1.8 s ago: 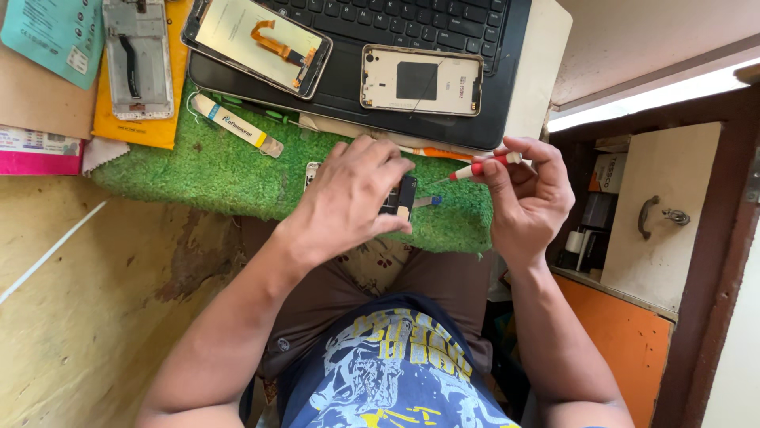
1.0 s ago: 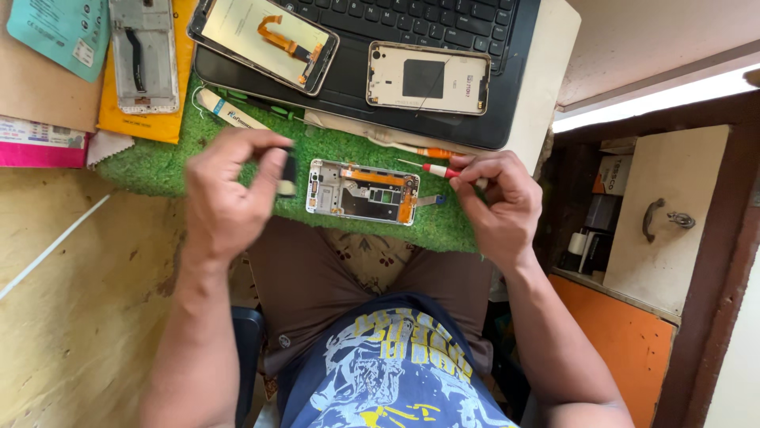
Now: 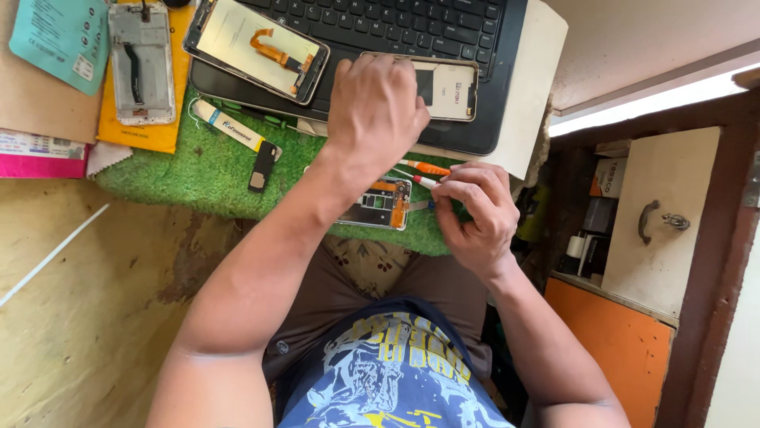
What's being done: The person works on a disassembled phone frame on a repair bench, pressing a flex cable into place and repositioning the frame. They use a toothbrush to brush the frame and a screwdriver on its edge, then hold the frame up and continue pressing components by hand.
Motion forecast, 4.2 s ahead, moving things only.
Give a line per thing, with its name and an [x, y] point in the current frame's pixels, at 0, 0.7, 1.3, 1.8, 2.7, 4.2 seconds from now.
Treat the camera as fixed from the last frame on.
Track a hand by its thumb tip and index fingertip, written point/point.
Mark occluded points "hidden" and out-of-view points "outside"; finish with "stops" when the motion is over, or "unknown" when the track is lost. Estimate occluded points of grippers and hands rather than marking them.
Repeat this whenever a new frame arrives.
phone frame with orange flex cable: [366, 202] [366, 202] [366, 202] [366, 202] [366, 202] [356, 190]
thin black antenna wire: hidden hidden [357, 246] [364, 249] [384, 234] hidden
left hand: [416, 101]/[403, 89] [365, 235]/[356, 235] [346, 258]/[335, 253] [337, 276]/[335, 245] [393, 221]/[391, 212] [387, 187]/[377, 188]
right hand: [441, 192]/[439, 187] [423, 216]/[494, 180] [393, 227]/[391, 212] [401, 241]/[388, 232] [382, 252]/[373, 245] [398, 214]/[400, 198]

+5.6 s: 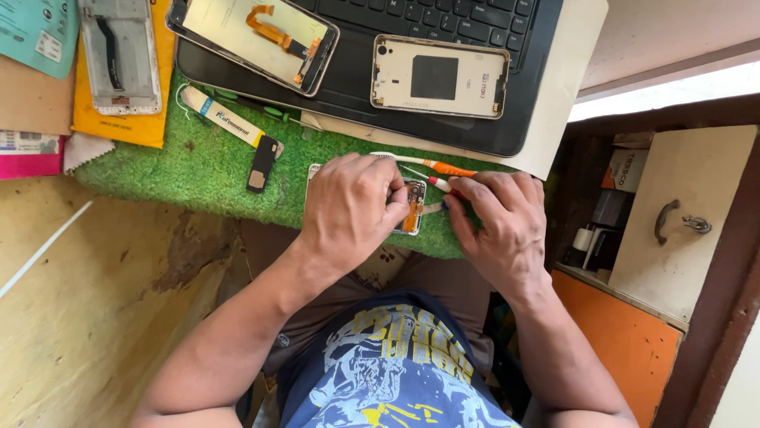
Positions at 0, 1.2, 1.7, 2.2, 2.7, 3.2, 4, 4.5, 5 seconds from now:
left hand: [401, 191]/[389, 192] [401, 188]/[389, 190] [402, 188]/[390, 190] [404, 192]/[389, 192] [400, 190]/[388, 190] [400, 190]/[388, 190] [402, 191]/[389, 191] [403, 191]/[392, 187] [368, 184]/[358, 178]
right hand: [450, 197]/[455, 181] [430, 202]/[421, 190] [432, 203]/[425, 193] [430, 199]/[425, 189] [426, 200]/[421, 188] [427, 197]/[420, 187] [430, 199]/[424, 187] [436, 194]/[434, 185] [399, 253]/[418, 178]

